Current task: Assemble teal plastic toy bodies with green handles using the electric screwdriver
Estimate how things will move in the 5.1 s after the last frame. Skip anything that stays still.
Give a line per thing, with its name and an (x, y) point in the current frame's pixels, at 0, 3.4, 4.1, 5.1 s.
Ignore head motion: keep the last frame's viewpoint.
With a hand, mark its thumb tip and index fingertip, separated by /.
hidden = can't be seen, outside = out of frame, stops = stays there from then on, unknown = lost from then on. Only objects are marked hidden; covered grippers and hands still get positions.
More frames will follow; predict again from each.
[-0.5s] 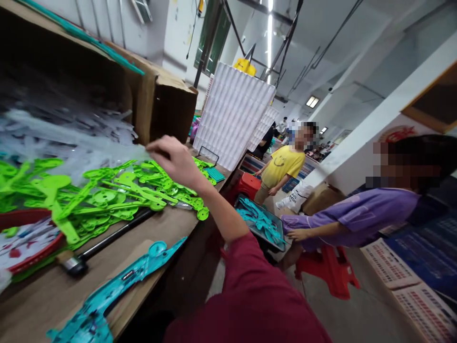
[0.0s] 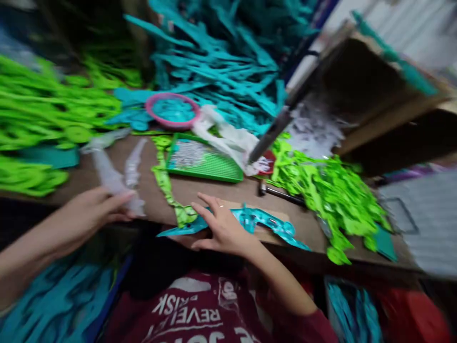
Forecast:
teal plastic toy body: (243, 219) (249, 214) (249, 214) (231, 211)
green plastic handle: (166, 188) (164, 200) (150, 188) (149, 187)
clear plastic blade: (114, 179) hidden (156, 194) (154, 192)
left hand: (139, 194)/(138, 205) (195, 218)/(194, 214) (167, 217)/(163, 195) (167, 228)/(180, 210)
right hand: (188, 243)/(189, 203) (190, 256)/(184, 233) (182, 215)/(172, 204) (118, 129)/(150, 159)

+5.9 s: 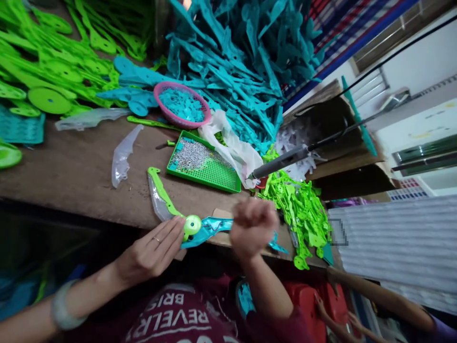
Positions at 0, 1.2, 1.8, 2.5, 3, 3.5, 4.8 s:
teal plastic toy body: (223, 227) (240, 232) (240, 232) (241, 236) (230, 227) (224, 232) (212, 235)
green plastic handle: (169, 203) (166, 200) (166, 191) (175, 205) (179, 200) (177, 203) (174, 203)
clear plastic blade: (159, 205) (156, 197) (158, 186) (165, 203) (173, 204) (169, 206) (164, 202)
gray electric screwdriver: (281, 163) (281, 162) (247, 143) (245, 138) (200, 130) (203, 136) (261, 203)
left hand: (177, 241)/(187, 232) (204, 232)/(208, 213) (191, 208)/(207, 199) (186, 235)/(202, 225) (193, 234)/(207, 219) (191, 237)/(207, 223) (182, 232)/(198, 223)
right hand: (264, 197)/(253, 218) (267, 167)/(269, 157) (227, 143)/(228, 138) (226, 137)/(232, 128) (164, 136)/(169, 129) (187, 134)/(191, 125) (225, 211)/(225, 194)

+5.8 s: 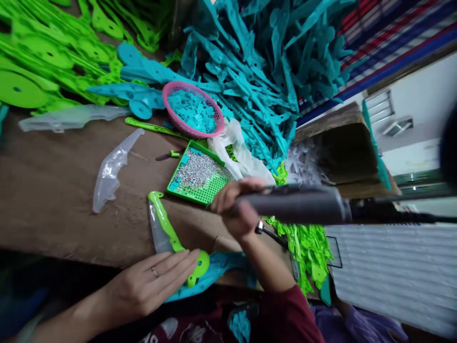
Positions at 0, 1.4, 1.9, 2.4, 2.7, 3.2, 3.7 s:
teal plastic toy body: (232, 263) (243, 259) (234, 258) (238, 256) (238, 256) (240, 260) (222, 256)
green plastic handle: (172, 236) (166, 226) (162, 227) (161, 228) (173, 246) (167, 235) (143, 221)
clear plastic blade: (160, 234) (154, 226) (150, 227) (149, 223) (161, 253) (156, 234) (128, 225)
gray electric screwdriver: hidden hidden hidden (270, 166) (260, 162) (256, 158) (328, 243)
left hand: (175, 278)/(195, 265) (174, 268)/(195, 261) (171, 273)/(194, 264) (182, 276)/(200, 255) (217, 203)/(211, 189) (177, 295)/(199, 278) (180, 310)/(201, 285)

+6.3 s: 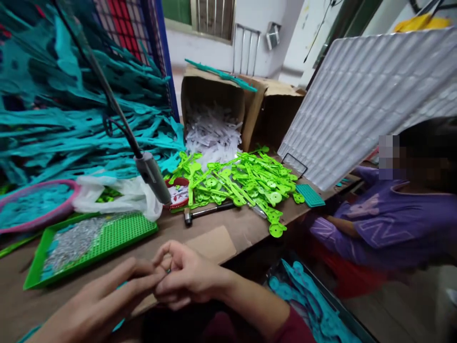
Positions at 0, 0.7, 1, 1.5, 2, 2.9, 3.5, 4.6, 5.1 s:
teal plastic toy body: (121, 310) (117, 285) stops
green plastic handle: hidden hidden hidden (193, 223) outside (84, 342) (76, 294) (116, 288) (138, 280)
left hand: (138, 293)/(166, 272) (250, 203)/(249, 199) (263, 190)/(259, 184) (205, 214)/(203, 210) outside/(115, 340) (106, 317)/(120, 316) (84, 290)/(95, 317) (121, 291)/(127, 315) unknown
right hand: (149, 297)/(154, 261) (176, 296)/(184, 288) unknown

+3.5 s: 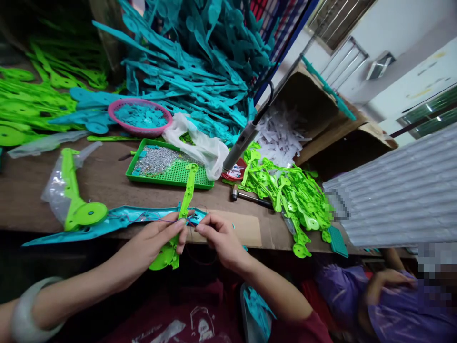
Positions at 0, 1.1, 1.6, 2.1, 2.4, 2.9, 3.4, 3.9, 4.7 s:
green plastic handle: (182, 217) (200, 229) (208, 231) (215, 232) (209, 231) (212, 226) stops
left hand: (193, 219)/(185, 240) (207, 234)/(198, 253) unknown
right hand: (194, 225)/(200, 232) (218, 216)/(216, 218) unknown

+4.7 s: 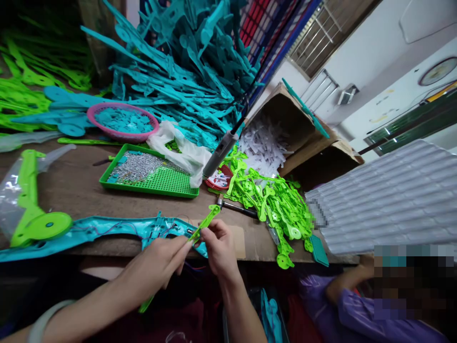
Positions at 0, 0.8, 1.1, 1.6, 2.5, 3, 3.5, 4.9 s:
green plastic handle: (196, 235) (210, 224) (243, 215) (231, 235) (220, 237) (220, 237) (222, 235) (228, 232)
left hand: (190, 241)/(184, 263) (202, 232)/(197, 242) (221, 220)/(212, 187) (210, 245)/(209, 241) (202, 257)/(198, 261) (203, 252)/(201, 258) (203, 247)/(201, 253) (212, 244)/(221, 242)
right hand: (201, 227)/(202, 227) (215, 222)/(216, 214) (253, 222)/(251, 216) (251, 220)/(250, 225) (232, 223)/(236, 225) (218, 246)/(214, 243) (233, 225)/(224, 221) (235, 224)/(237, 227)

